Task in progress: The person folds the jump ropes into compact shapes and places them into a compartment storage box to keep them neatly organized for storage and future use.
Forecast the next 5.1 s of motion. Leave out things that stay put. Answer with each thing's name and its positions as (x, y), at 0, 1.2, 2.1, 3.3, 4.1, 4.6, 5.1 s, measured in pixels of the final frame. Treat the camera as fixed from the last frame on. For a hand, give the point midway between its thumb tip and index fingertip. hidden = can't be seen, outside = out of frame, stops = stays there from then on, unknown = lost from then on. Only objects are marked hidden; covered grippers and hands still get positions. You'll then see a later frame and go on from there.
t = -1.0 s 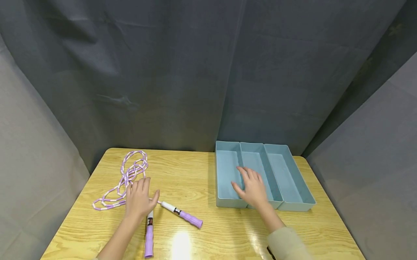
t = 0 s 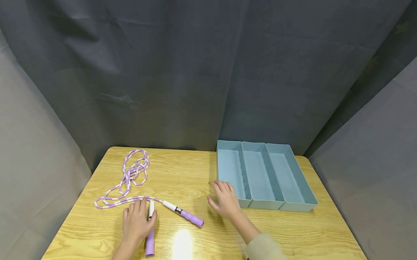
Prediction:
purple and white beaded jump rope: (151, 209) (151, 209) (152, 210) (153, 210) (158, 208) (162, 206) (167, 203)
left hand: (159, 203) (162, 216) (160, 219) (161, 222) (165, 218) (170, 216) (174, 214)
right hand: (215, 188) (191, 206) (187, 209) (188, 210) (188, 214) (188, 213) (187, 209)

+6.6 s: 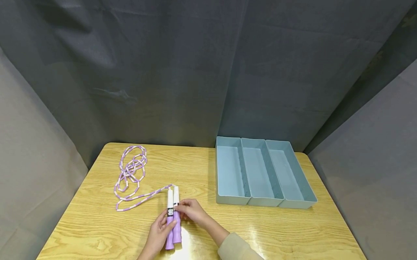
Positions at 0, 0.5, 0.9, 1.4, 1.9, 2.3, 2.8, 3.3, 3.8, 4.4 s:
purple and white beaded jump rope: (171, 200) (176, 204) (178, 204) (178, 204) (178, 203) (178, 201) (177, 199) (177, 197) stops
left hand: (179, 212) (183, 215) (185, 215) (186, 215) (186, 215) (191, 218) (190, 217) (187, 216) stops
right hand: (182, 207) (184, 197) (186, 192) (187, 192) (186, 192) (185, 190) (186, 187) (187, 185) (189, 183) (189, 182)

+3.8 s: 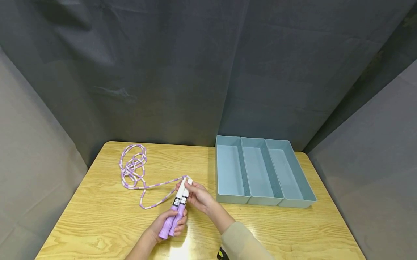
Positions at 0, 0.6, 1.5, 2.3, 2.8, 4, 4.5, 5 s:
purple and white beaded jump rope: (180, 194) (180, 193) (182, 193) (183, 192) (182, 189) (188, 192) stops
right hand: (189, 182) (190, 181) (190, 183) (191, 182) (200, 179) (196, 173) (196, 175) (200, 177)

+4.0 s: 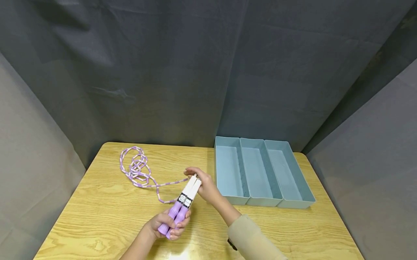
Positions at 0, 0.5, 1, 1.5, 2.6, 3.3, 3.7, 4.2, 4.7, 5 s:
purple and white beaded jump rope: (187, 194) (187, 193) (187, 191) (186, 187) (183, 184) (179, 179) (176, 176) (170, 172) (166, 171) (165, 170)
left hand: (187, 220) (187, 219) (187, 217) (187, 211) (186, 205) (182, 200) (181, 195) (176, 189) (173, 186) (172, 185)
right hand: (195, 174) (195, 176) (199, 178) (199, 179) (199, 190) (201, 195) (203, 197) (207, 198) (210, 200) (211, 200)

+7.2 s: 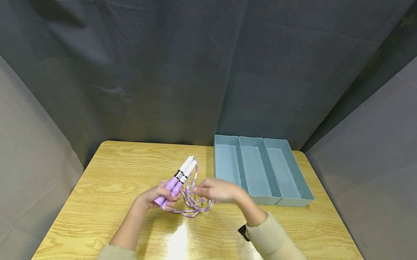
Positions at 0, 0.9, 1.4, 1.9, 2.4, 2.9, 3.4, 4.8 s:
purple and white beaded jump rope: (180, 178) (186, 197) (189, 203) (191, 205) (192, 205) (191, 206) (192, 207) (193, 209)
left hand: (183, 194) (182, 209) (183, 214) (188, 213) (192, 211) stops
right hand: (207, 192) (203, 188) (198, 190) (192, 195) (189, 195) (188, 195) (190, 195) (193, 194)

